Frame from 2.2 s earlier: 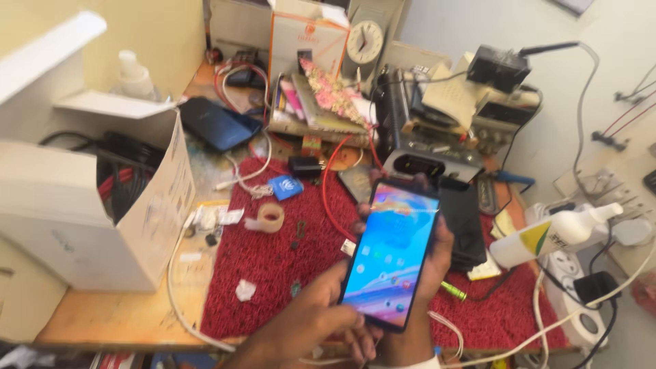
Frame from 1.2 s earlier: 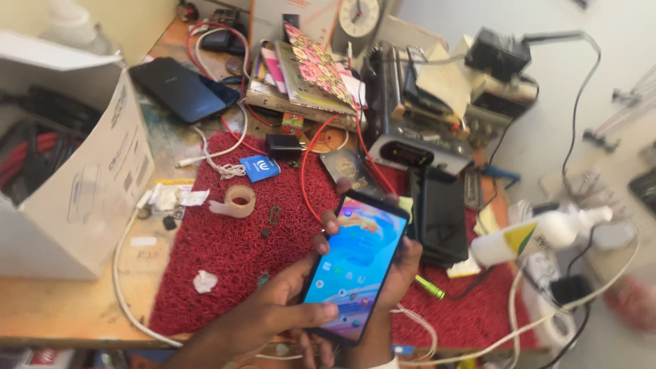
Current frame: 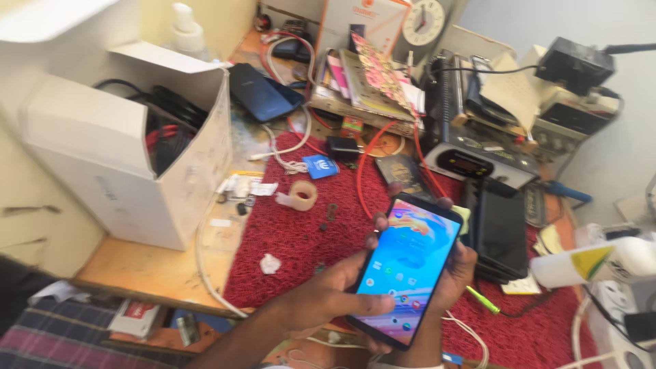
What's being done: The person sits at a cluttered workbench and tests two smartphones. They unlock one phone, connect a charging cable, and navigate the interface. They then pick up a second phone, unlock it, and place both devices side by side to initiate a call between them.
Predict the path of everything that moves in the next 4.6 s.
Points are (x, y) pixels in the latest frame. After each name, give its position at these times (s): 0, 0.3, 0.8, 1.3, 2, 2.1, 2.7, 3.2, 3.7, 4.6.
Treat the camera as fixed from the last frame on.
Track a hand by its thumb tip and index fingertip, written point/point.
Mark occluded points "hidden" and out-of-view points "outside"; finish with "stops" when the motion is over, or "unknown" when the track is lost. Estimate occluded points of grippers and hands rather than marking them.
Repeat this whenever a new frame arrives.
black smartphone with colorful blue wallpaper: (404, 273) (371, 252) (276, 204) (267, 222) (269, 222) (268, 223) (267, 225) (264, 225) (269, 225) (283, 230)
left hand: (387, 302)/(401, 262) (340, 228)/(368, 212) (219, 191)/(287, 170) (222, 201)/(279, 192) (223, 201)/(281, 191) (224, 201)/(282, 190) (221, 200)/(282, 189) (216, 202)/(275, 192) (223, 202)/(285, 194) (238, 202)/(299, 200)
right hand: (463, 245)/(445, 198) (430, 218)/(408, 185) (379, 262)/(379, 251) (382, 262)/(385, 250) (328, 231)/(334, 217) (323, 236)/(327, 223) (408, 195)/(415, 189) (435, 185)/(439, 178) (346, 235)/(343, 220) (356, 233)/(352, 220)

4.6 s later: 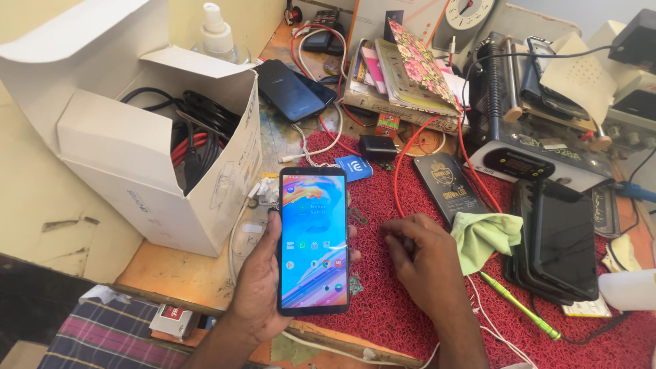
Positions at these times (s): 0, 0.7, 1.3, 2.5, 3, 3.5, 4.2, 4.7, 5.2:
black smartphone with colorful blue wallpaper: (314, 241) (314, 244) (320, 253) (321, 260) (325, 275) (320, 280) (323, 279) (327, 279) (328, 279)
left hand: (267, 212)/(330, 208) (270, 214)/(333, 212) (275, 217)/(340, 219) (278, 218)/(343, 223) (292, 224)/(351, 244) (320, 254)/(339, 260) (321, 249)/(340, 252) (325, 254)/(336, 252) (327, 256)/(336, 252)
right hand: (389, 242)/(385, 227) (386, 246)/(389, 240) (384, 242)/(390, 240) (386, 236)/(389, 219) (388, 253)/(385, 236) (371, 281)/(373, 264) (368, 278)/(370, 261) (372, 278)/(375, 262) (375, 276)/(375, 259)

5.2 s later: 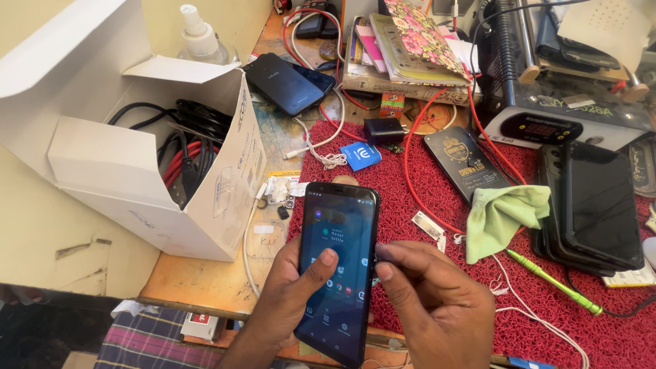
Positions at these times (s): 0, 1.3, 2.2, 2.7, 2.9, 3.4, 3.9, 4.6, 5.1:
black smartphone with colorful blue wallpaper: (336, 275) (338, 258) (325, 248) (319, 257) (318, 260) (318, 263) (318, 263) (318, 269) (319, 269)
left hand: (332, 252)/(343, 245) (309, 235)/(341, 227) (262, 218)/(338, 209) (264, 221)/(342, 221) (263, 221)/(341, 221) (265, 219)/(346, 228) (266, 219)/(342, 226) stops
right hand: (383, 267)/(381, 250) (389, 282)/(384, 239) (365, 301)/(384, 231) (365, 297)/(380, 232) (365, 296)/(379, 233) (368, 297)/(383, 235) stops

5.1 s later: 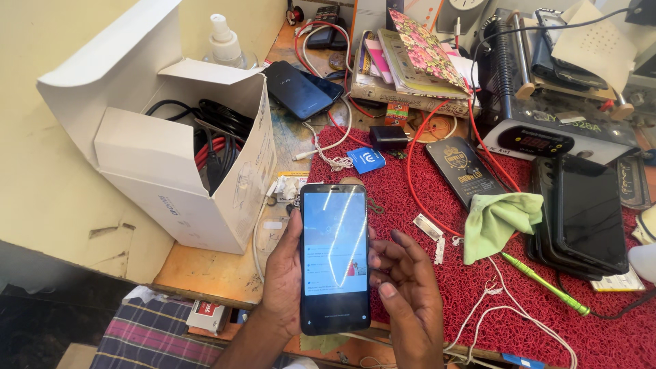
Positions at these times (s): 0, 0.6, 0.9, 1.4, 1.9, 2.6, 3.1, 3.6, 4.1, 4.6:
right hand: (384, 286)/(397, 233) (337, 320)/(382, 234) (361, 283)/(392, 226) (353, 318)/(385, 237) (338, 337)/(354, 271) (319, 334)/(349, 271) (345, 318)/(366, 279) (348, 326)/(364, 281) (354, 321)/(366, 287) (347, 325)/(362, 287)

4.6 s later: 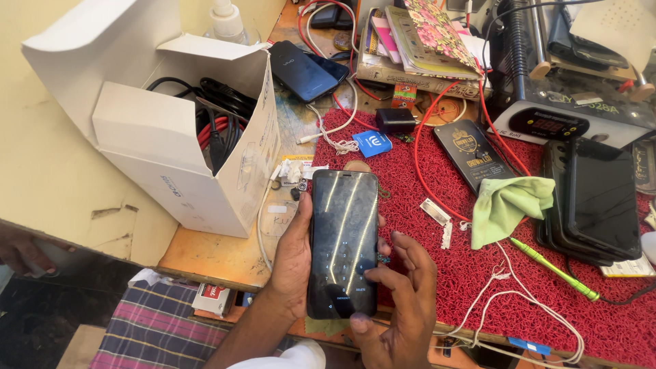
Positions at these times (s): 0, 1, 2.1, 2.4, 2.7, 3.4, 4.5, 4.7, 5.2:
right hand: (353, 309)/(368, 272) (363, 303)/(374, 267) (364, 306)/(371, 269) (369, 306)/(375, 268) (366, 305)/(372, 269) (358, 310)/(366, 278) (360, 310)/(367, 281) (359, 311)/(366, 281) (315, 327)/(335, 259)

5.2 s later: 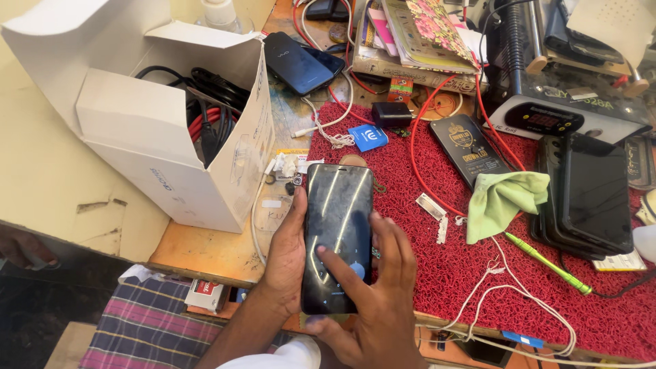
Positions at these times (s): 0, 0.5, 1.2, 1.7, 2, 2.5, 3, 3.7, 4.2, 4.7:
right hand: (309, 319)/(330, 251) (315, 317)/(347, 250) (351, 305)/(369, 271) (338, 314)/(354, 266) (331, 312)/(357, 250) (322, 307)/(348, 249) (344, 305)/(368, 262) (346, 308)/(361, 271) (341, 312)/(358, 265) (318, 322)/(331, 251)

